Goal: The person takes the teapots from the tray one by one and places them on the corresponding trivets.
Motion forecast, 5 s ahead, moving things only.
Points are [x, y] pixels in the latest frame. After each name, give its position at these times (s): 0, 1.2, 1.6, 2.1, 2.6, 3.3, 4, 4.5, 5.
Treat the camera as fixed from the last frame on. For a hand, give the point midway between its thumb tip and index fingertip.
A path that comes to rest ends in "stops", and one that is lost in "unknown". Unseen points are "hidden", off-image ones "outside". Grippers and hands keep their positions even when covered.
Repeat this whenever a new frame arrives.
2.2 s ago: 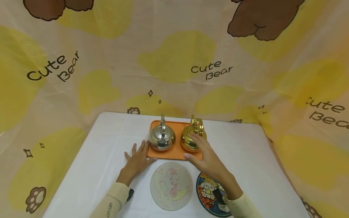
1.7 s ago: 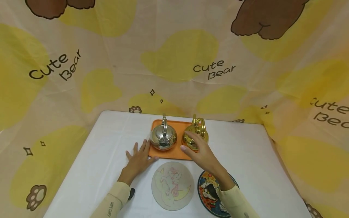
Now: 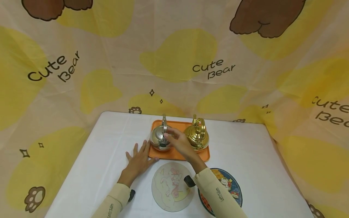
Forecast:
silver teapot: [162, 138] [161, 138] [161, 138] [162, 139] [163, 140] [165, 147] [167, 153] [171, 159] [173, 169]
right hand: [162, 132] [161, 131] [161, 132] [161, 132] [162, 133] [165, 140] [168, 147] [173, 155] [176, 165]

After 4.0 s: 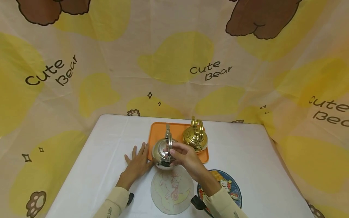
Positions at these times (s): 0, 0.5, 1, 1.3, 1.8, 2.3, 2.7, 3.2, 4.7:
silver teapot: [165, 154] [169, 161] [172, 171] [173, 177] [173, 182] [174, 185] stops
right hand: [166, 149] [171, 157] [174, 167] [175, 173] [173, 180] [172, 183] [172, 184] [172, 188] [186, 170]

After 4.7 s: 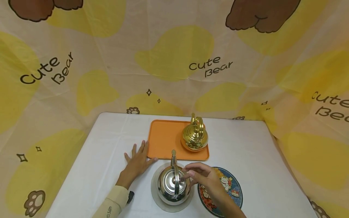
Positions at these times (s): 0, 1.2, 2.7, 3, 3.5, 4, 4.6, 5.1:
right hand: [186, 168] [206, 136] [200, 128] [198, 128] [198, 128] [198, 128] [199, 129] [202, 131]

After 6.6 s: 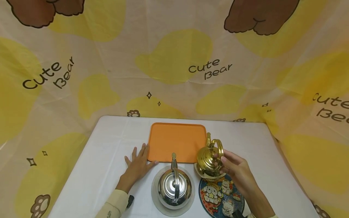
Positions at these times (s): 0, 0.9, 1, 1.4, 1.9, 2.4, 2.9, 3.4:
gold teapot: [210, 162] [220, 179] [220, 181] [223, 185] [224, 189] stops
right hand: [217, 154] [228, 172] [230, 173] [234, 179] [236, 184] [236, 187] [237, 191] [237, 191]

